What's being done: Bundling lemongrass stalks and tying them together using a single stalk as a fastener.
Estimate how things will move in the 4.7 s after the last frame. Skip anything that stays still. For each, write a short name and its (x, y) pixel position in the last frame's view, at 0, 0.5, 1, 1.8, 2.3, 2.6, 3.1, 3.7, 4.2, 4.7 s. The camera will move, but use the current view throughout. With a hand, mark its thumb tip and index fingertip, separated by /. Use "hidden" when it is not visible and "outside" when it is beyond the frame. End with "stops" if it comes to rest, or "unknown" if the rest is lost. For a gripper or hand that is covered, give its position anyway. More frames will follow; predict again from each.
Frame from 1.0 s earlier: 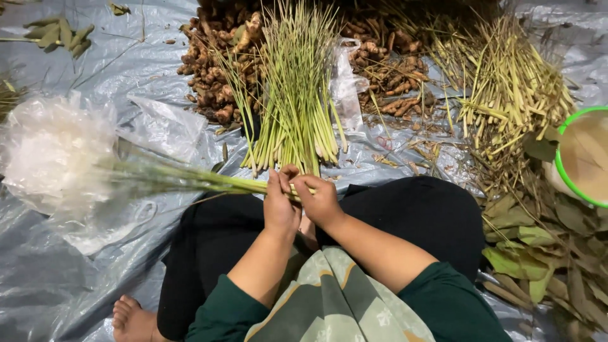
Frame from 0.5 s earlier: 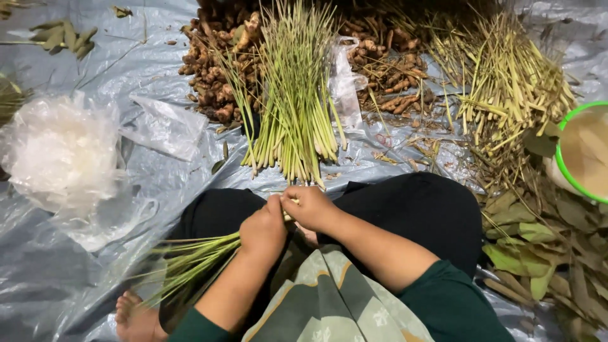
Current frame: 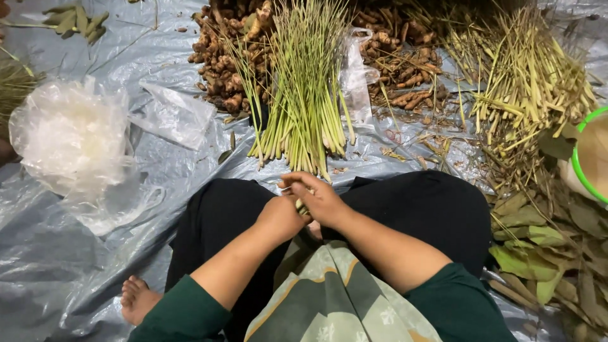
bunch of lemongrass stalks: (299, 208) (260, 267) (268, 266) (253, 262) (224, 248) (236, 238) (234, 222) (258, 230) (180, 201) (285, 203)
left hand: (310, 216)/(295, 212) (312, 228)/(296, 231) (318, 235)/(300, 235) (296, 228)/(288, 233) (261, 201)/(247, 207) (271, 192)/(256, 199) (255, 158)/(246, 169) (322, 186)/(308, 173) (274, 176)/(267, 149) (304, 220)/(288, 213)
right hand: (294, 186)/(281, 178) (291, 204)/(283, 204) (286, 213)/(270, 197) (278, 190)/(276, 207) (281, 136)/(284, 137) (273, 140)/(277, 140) (331, 126)/(341, 109) (296, 157)/(300, 137) (371, 152)/(339, 114) (286, 189)/(279, 178)

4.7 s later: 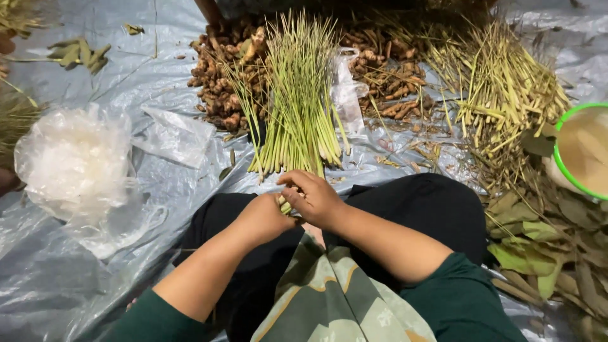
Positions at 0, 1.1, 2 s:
bunch of lemongrass stalks: (283, 206) (266, 278) (251, 255)
left hand: (301, 223)/(286, 217) (310, 248)/(301, 248) (287, 224)/(270, 229)
right hand: (283, 191)/(277, 183) (293, 220)/(298, 225) (330, 176)/(329, 172)

